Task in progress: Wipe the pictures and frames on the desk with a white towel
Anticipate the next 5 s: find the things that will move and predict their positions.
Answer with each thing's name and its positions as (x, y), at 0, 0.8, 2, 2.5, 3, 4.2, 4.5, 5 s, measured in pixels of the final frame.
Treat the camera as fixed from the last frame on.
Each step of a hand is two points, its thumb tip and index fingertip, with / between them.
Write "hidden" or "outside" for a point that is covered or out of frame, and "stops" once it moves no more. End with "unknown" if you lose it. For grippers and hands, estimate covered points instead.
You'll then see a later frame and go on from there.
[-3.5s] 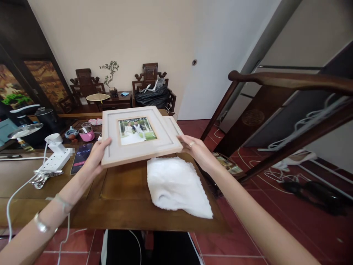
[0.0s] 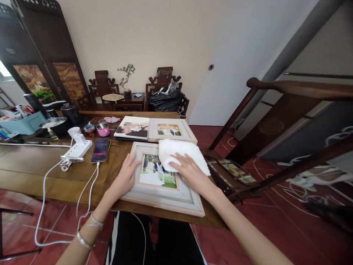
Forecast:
white towel: (181, 157) (183, 150) (182, 159) (188, 173) (188, 171) (189, 192) (184, 152) (189, 182)
right hand: (187, 171)/(168, 165) (186, 162)/(169, 153) (185, 175)/(166, 165) (193, 193)/(168, 176) (188, 190)/(167, 176) (211, 218)/(172, 203) (192, 168)/(169, 155) (202, 206)/(168, 193)

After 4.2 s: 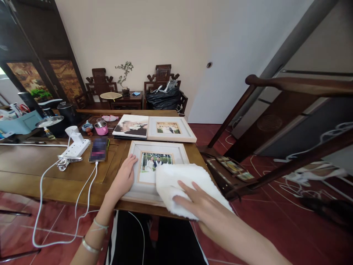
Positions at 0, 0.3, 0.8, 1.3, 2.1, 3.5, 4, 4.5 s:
white towel: (189, 190) (184, 150) (189, 180) (186, 165) (184, 184) (179, 152) (176, 183) (177, 158)
right hand: (211, 215)/(172, 201) (191, 166)/(169, 153) (202, 203)/(168, 191) (193, 185)/(170, 171) (196, 208)/(163, 192) (180, 168)/(162, 156) (188, 205)/(156, 190) (179, 175)/(159, 164)

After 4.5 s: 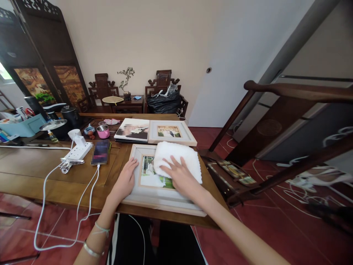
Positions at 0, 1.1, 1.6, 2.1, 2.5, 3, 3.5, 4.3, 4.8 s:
white towel: (178, 162) (158, 184) (182, 189) (189, 188) (166, 148) (164, 151) (195, 173) (187, 158) (192, 176)
right hand: (180, 179)/(160, 167) (161, 211)/(139, 201) (192, 216)/(162, 206) (203, 215)/(173, 205) (175, 164)/(153, 153) (168, 161)/(149, 157) (209, 193)/(175, 181) (192, 173)/(172, 162) (204, 200)/(175, 183)

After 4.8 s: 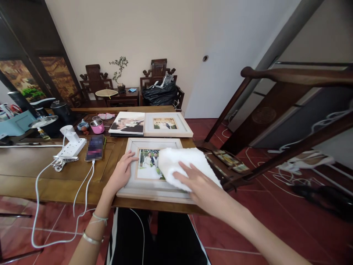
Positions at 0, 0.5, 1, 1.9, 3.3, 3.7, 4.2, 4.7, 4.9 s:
white towel: (187, 168) (182, 153) (185, 167) (186, 175) (173, 143) (178, 175) (174, 146) (171, 176) (165, 165)
left hand: (130, 163)/(139, 160) (130, 163)/(139, 160) (130, 163)/(139, 159) (130, 163)/(139, 159) (130, 165)/(140, 155) stops
right hand: (199, 190)/(171, 175) (187, 169)/(167, 159) (200, 188)/(174, 174) (200, 197)/(171, 184) (176, 157)/(160, 148) (187, 193)/(160, 185) (176, 161)/(159, 151) (179, 197)/(152, 189) (172, 183)/(149, 174)

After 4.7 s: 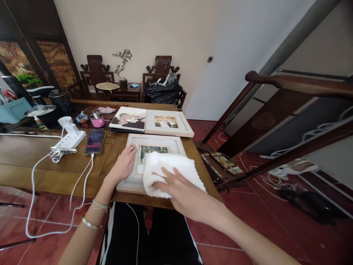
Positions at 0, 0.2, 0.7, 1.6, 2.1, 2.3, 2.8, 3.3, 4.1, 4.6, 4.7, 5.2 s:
white towel: (172, 174) (166, 162) (156, 158) (151, 169) (172, 176) (159, 178) (184, 180) (174, 181) (185, 143) (195, 183) (185, 181) (166, 171)
right hand: (178, 195)/(151, 185) (172, 181)/(149, 171) (157, 177)/(138, 171) (153, 190)/(134, 183) (175, 199)/(150, 191) (165, 203)/(140, 195) (191, 206)/(163, 200) (180, 206)/(156, 202) (189, 158)/(173, 152) (200, 207)/(174, 198) (186, 206)/(161, 196) (170, 190)/(149, 183)

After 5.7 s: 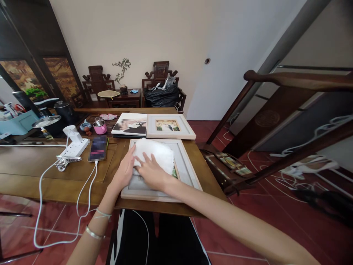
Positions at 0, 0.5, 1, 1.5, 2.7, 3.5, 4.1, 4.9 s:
white towel: (154, 157) (178, 180) (178, 183) (186, 148) (206, 180) (191, 156) (189, 154) (199, 183)
left hand: (133, 156)/(136, 146) (137, 160)/(141, 154) (134, 162)/(141, 155) stops
right hand: (146, 174)/(135, 167) (177, 201)/(158, 199) (181, 209)/(159, 203) (190, 163)/(172, 154) (214, 200)/(187, 196) (192, 171)/(175, 164) (194, 167)/(175, 159) (209, 206)/(181, 197)

